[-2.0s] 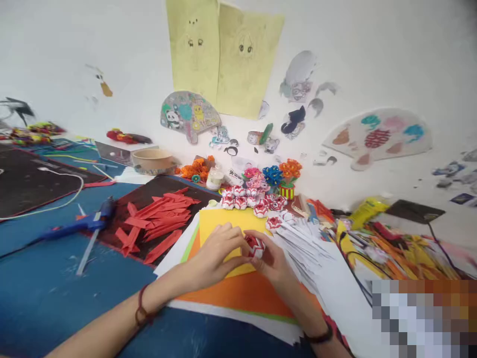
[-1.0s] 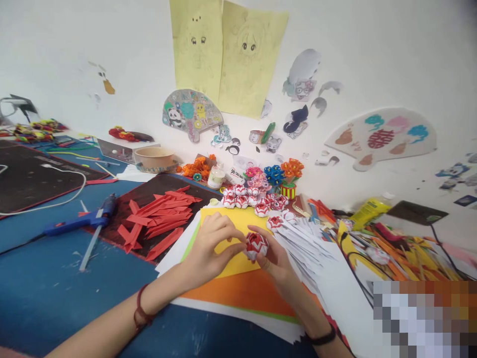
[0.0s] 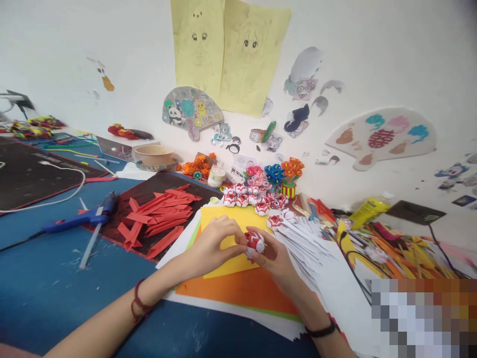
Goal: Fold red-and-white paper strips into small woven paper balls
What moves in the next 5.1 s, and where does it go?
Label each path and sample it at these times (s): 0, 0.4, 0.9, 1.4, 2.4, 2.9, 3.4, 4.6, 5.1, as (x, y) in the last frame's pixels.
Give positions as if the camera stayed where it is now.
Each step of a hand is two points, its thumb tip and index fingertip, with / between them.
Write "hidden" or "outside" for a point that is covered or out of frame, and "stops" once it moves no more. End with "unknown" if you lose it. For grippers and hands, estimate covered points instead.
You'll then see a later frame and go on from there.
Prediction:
right hand: (251, 252)/(248, 230) (249, 248)/(247, 232) (250, 253)/(249, 230) (250, 254)/(249, 231) (251, 253)/(251, 231) (265, 245)/(257, 235) (264, 239)/(251, 240) (253, 244)/(258, 232) (255, 249)/(256, 231)

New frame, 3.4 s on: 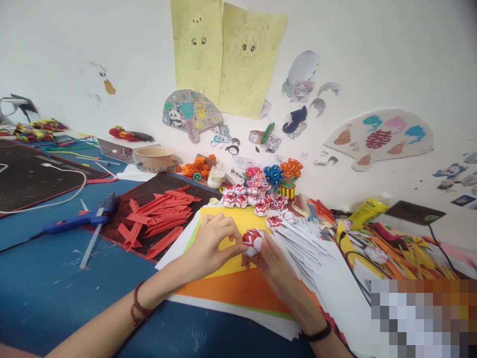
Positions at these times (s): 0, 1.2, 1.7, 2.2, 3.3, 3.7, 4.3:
left hand: (247, 247)/(239, 248) (243, 240)/(243, 243) (252, 242)/(250, 251) (247, 242)/(245, 251) (248, 246)/(247, 246) (244, 247)/(244, 247) (248, 239)/(248, 254)
right hand: (262, 239)/(249, 240) (251, 243)/(257, 232) (253, 249)/(254, 231) (249, 249)/(252, 232) (252, 245)/(248, 228) (248, 248)/(246, 230) (252, 246)/(250, 226)

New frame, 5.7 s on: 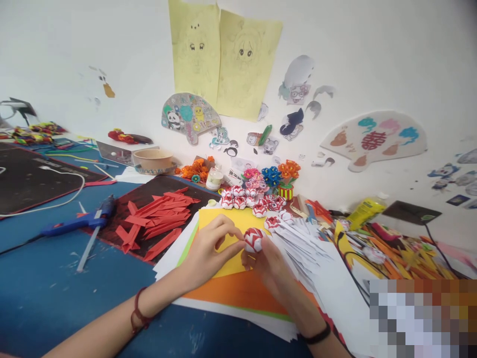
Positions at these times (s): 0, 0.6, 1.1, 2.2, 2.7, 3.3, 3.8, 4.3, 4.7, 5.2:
left hand: (244, 241)/(243, 240) (243, 245)/(242, 247) (247, 250)/(243, 252) (238, 248)/(239, 248) (246, 240)/(244, 247) (248, 249)/(244, 249) (246, 248)/(243, 253) (242, 239)/(241, 240) (243, 245)/(242, 244) (244, 249)/(243, 251)
right hand: (264, 236)/(250, 241) (261, 236)/(244, 245) (258, 238)/(246, 231) (244, 246)/(244, 238) (247, 248)/(246, 232) (246, 252)/(245, 233) (246, 254)/(245, 234) (256, 244)/(250, 227) (261, 239)/(255, 225) (256, 239)/(249, 226)

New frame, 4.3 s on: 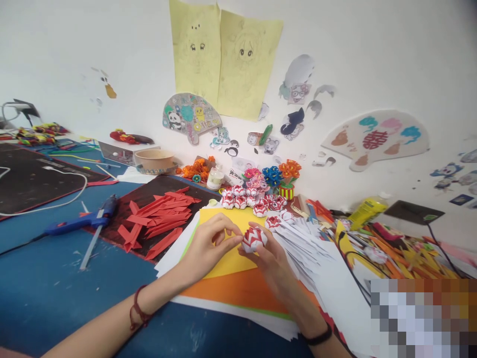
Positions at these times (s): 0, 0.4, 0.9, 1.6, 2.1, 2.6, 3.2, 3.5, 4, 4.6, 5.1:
left hand: (243, 238)/(242, 239) (244, 244)/(243, 243) (245, 248)/(243, 250) (242, 251)/(240, 255) (248, 244)/(244, 250) (250, 249)/(245, 250) (250, 251)/(244, 253) (250, 253)/(248, 252) (248, 251)/(243, 254) (244, 242)/(241, 243) (242, 249)/(241, 252)
right hand: (257, 243)/(251, 226) (261, 238)/(255, 225) (256, 238)/(250, 225) (244, 249)/(243, 237) (249, 247)/(249, 229) (249, 251)/(250, 228) (249, 252)/(249, 229) (250, 252)/(250, 229) (247, 253)/(248, 230) (251, 246)/(246, 232) (250, 253)/(247, 230)

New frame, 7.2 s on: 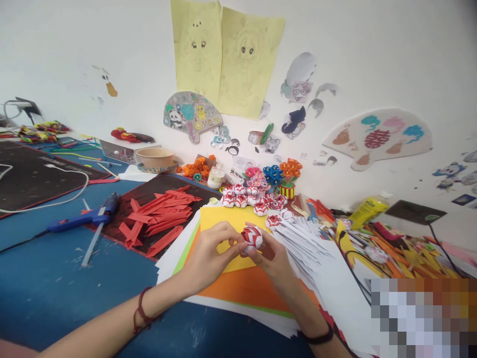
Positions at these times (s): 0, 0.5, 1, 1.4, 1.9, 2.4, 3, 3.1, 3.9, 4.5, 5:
left hand: (246, 244)/(247, 248) (240, 233)/(239, 237) (247, 244)/(246, 246) (244, 245)/(244, 247) (242, 244)/(244, 245) (249, 240)/(248, 249) (250, 247)/(244, 250) (251, 248)/(246, 250) (243, 237)/(242, 241) (246, 240)/(243, 242) (242, 242)/(243, 244)
right hand: (251, 247)/(247, 226) (258, 239)/(251, 225) (251, 249)/(250, 226) (248, 250)/(249, 228) (246, 252)/(254, 231) (250, 251)/(254, 230) (247, 254)/(251, 232) (247, 254)/(251, 231) (261, 239)/(249, 226) (255, 248)/(250, 223) (251, 250)/(252, 227)

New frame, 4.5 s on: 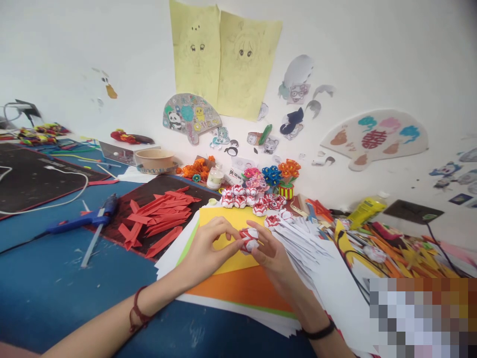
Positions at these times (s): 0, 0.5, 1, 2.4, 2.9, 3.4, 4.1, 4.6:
right hand: (253, 247)/(249, 223) (249, 249)/(251, 227) (247, 252)/(255, 231) (260, 236)/(251, 224) (255, 244)/(252, 224) (253, 247)/(252, 226) (253, 249)/(255, 226) (245, 248)/(245, 223)

